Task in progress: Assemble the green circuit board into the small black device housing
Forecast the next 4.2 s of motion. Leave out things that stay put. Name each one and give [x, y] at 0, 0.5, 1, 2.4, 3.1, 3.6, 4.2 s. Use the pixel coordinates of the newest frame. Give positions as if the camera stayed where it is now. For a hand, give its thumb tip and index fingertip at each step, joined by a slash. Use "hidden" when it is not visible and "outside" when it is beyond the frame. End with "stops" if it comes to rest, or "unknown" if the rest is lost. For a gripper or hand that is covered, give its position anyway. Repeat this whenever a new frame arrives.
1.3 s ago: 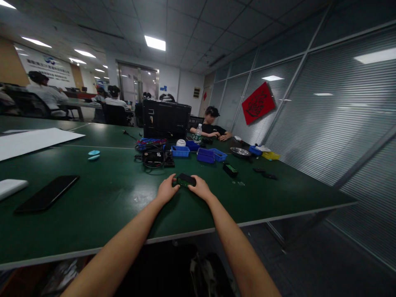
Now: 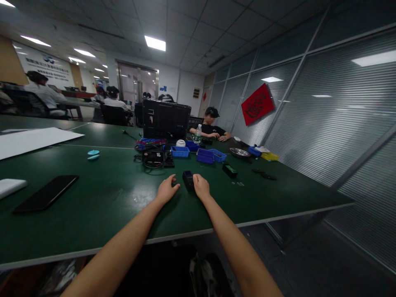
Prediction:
small black device housing: [189, 181] [178, 179] [175, 177] [89, 174] [156, 176] [181, 179] [190, 175]
left hand: [179, 185]/[176, 175] [180, 186]/[175, 172] [174, 184]/[170, 172] [95, 178]/[79, 172] [159, 183]/[153, 174] [176, 188]/[176, 173] [174, 187]/[177, 177]
right hand: [194, 176]/[192, 177] [186, 180]/[182, 180] [192, 177]/[190, 180] [198, 176]/[197, 175] [198, 177]/[196, 175] [189, 177]/[189, 175] [191, 180]/[196, 174]

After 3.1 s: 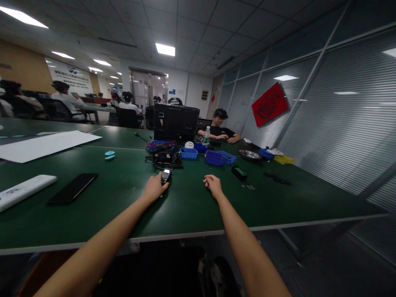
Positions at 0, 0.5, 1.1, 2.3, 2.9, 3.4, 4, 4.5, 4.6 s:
small black device housing: [166, 177] [189, 180] [198, 176] [216, 174] [217, 167] [198, 178] [192, 180] [190, 184] [191, 184]
left hand: [168, 183]/[163, 174] [184, 189]/[184, 174] [182, 187]/[186, 178] [183, 187]/[187, 183] [183, 187]/[187, 183] [184, 187]/[188, 183] [176, 181]/[175, 172] [181, 178]/[178, 172] [184, 180]/[182, 174]
right hand: [207, 179]/[205, 177] [198, 179]/[198, 177] [200, 181]/[204, 176] [214, 178]/[221, 178] [214, 174]/[221, 170] [203, 177]/[205, 177] [195, 184]/[198, 176] [205, 176]/[206, 176] [218, 173]/[219, 174]

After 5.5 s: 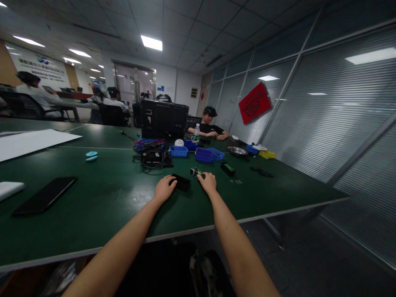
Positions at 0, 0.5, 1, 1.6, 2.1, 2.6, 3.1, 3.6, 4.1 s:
green circuit board: [196, 172] [192, 174] [193, 174] [194, 168] [184, 175] [184, 177] [183, 178] [183, 179] [182, 181]
left hand: [175, 181]/[176, 178] [175, 181]/[176, 178] [178, 186]/[173, 175] stops
right hand: [199, 175]/[203, 174] [197, 176]/[200, 170] [195, 177]/[198, 173] [199, 171]/[197, 167] [192, 179]/[190, 173] [190, 181]/[189, 174] stops

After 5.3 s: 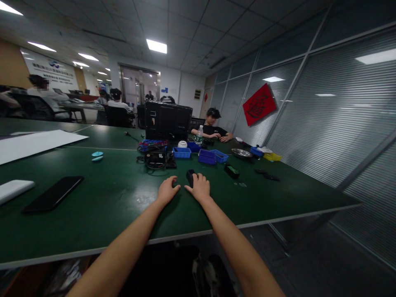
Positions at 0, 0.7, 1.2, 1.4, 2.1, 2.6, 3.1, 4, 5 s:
small black device housing: [191, 177] [187, 181] [177, 180] [176, 180] [131, 174] [93, 173] [128, 175] [178, 178] [221, 174]
left hand: [179, 186]/[177, 178] [179, 182]/[177, 178] [182, 185]/[176, 173] [178, 186]/[175, 172] [134, 179]/[125, 169] [101, 176]/[87, 172] [129, 179]/[121, 173] [169, 190]/[172, 174] [169, 187]/[170, 176]
right hand: [188, 184]/[194, 176] [190, 179]/[190, 175] [184, 185]/[179, 180] [189, 181]/[185, 178] [201, 178]/[197, 174] [199, 179]/[196, 176] [199, 179]/[195, 176] [178, 182]/[184, 172] [219, 179]/[226, 174]

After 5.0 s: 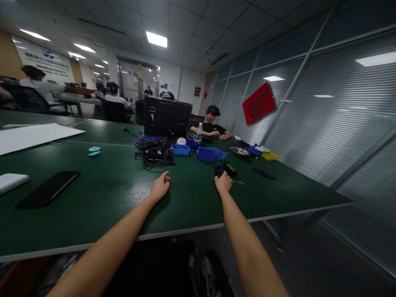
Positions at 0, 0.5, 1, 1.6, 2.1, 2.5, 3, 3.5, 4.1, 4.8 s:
green circuit board: hidden hidden hidden [205, 172] [205, 172] [205, 172] [201, 170] [193, 174] stops
small black device housing: [219, 172] [204, 172] [205, 171] [185, 175] [183, 183] stops
left hand: [167, 184]/[169, 172] [167, 183]/[169, 172] [167, 183]/[169, 173] [168, 184]/[170, 171] [176, 189]/[177, 174] stops
right hand: [217, 176]/[224, 172] [201, 176]/[208, 173] [202, 175]/[209, 174] [189, 177]/[192, 170] [193, 174]/[192, 184] [211, 170]/[209, 173] [203, 174]/[205, 175] [198, 176]/[200, 176] [198, 178]/[200, 171] [198, 177]/[199, 172]

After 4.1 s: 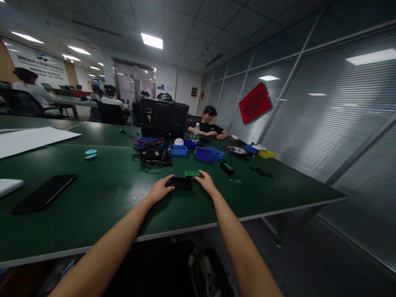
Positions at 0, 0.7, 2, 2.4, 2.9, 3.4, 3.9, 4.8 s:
green circuit board: [193, 174] [193, 172] [181, 179] [181, 181] [192, 172] [184, 178] hidden hidden
small black device housing: [180, 183] [180, 184] [180, 185] [180, 185] [192, 175] [187, 177] [187, 176] [178, 179]
right hand: [196, 177]/[198, 171] [195, 177]/[197, 172] [189, 182]/[187, 175] [186, 186]/[185, 177] [195, 174]/[198, 174] [191, 181]/[192, 174] [190, 182]/[192, 174] [182, 182]/[180, 178]

